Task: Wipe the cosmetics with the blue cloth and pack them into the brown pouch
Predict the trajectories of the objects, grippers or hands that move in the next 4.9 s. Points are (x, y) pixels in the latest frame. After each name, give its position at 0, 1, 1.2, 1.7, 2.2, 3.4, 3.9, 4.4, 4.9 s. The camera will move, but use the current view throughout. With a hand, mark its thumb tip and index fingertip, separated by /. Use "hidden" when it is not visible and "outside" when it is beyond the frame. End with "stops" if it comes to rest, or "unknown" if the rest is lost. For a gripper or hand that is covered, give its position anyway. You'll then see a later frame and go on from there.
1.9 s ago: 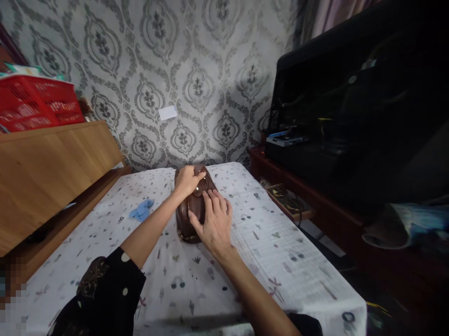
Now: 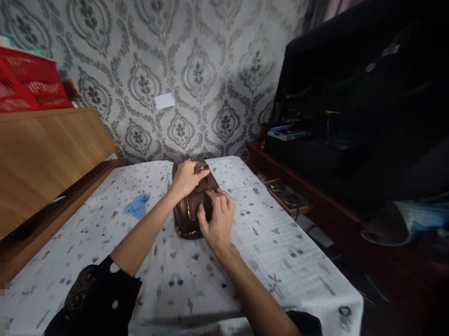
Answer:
left hand: (206, 171)/(199, 178) (182, 180)/(181, 186) (183, 182)/(181, 188) (191, 183)/(191, 179) (208, 172)/(202, 178) (206, 185)/(207, 188) (204, 180)/(205, 186) (209, 185)/(207, 187) (186, 188)/(186, 190)
right hand: (204, 205)/(203, 193) (193, 207)/(203, 188) (192, 207)/(205, 187) (199, 212)/(213, 194) (203, 209)/(224, 196) (220, 202)/(217, 195) (205, 207)/(219, 193) (205, 207)/(218, 193) (197, 211)/(219, 193)

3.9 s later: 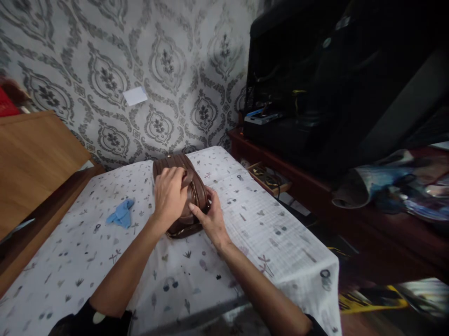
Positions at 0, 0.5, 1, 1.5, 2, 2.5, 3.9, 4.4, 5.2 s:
left hand: (184, 176)/(187, 182) (190, 181)/(189, 183) (166, 187)/(166, 190) (168, 203)/(159, 182) (165, 205)/(163, 183) (164, 196)/(167, 188) (164, 199)/(164, 183) (166, 189)/(167, 184) (164, 187)/(167, 190)
right hand: (190, 204)/(203, 186) (190, 204)/(203, 186) (182, 209)/(204, 186) (176, 214)/(207, 187) (175, 209)/(203, 186) (177, 210)/(206, 186) (173, 198)/(203, 176) (173, 202)/(201, 178) (174, 203)/(198, 179)

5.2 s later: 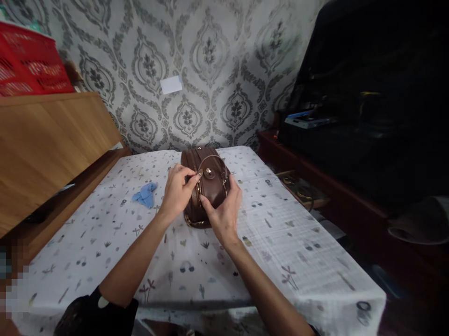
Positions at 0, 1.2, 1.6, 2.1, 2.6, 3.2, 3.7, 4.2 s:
left hand: (195, 176)/(197, 179) (218, 192)/(225, 169) (216, 191)/(225, 170) (215, 197)/(223, 172) (211, 195)/(221, 174) (224, 178)/(227, 178) (226, 193)/(227, 199) (195, 183)/(200, 185)
right hand: (203, 194)/(230, 174) (232, 191)/(231, 182) (228, 193)/(232, 182) (212, 205)/(232, 179) stops

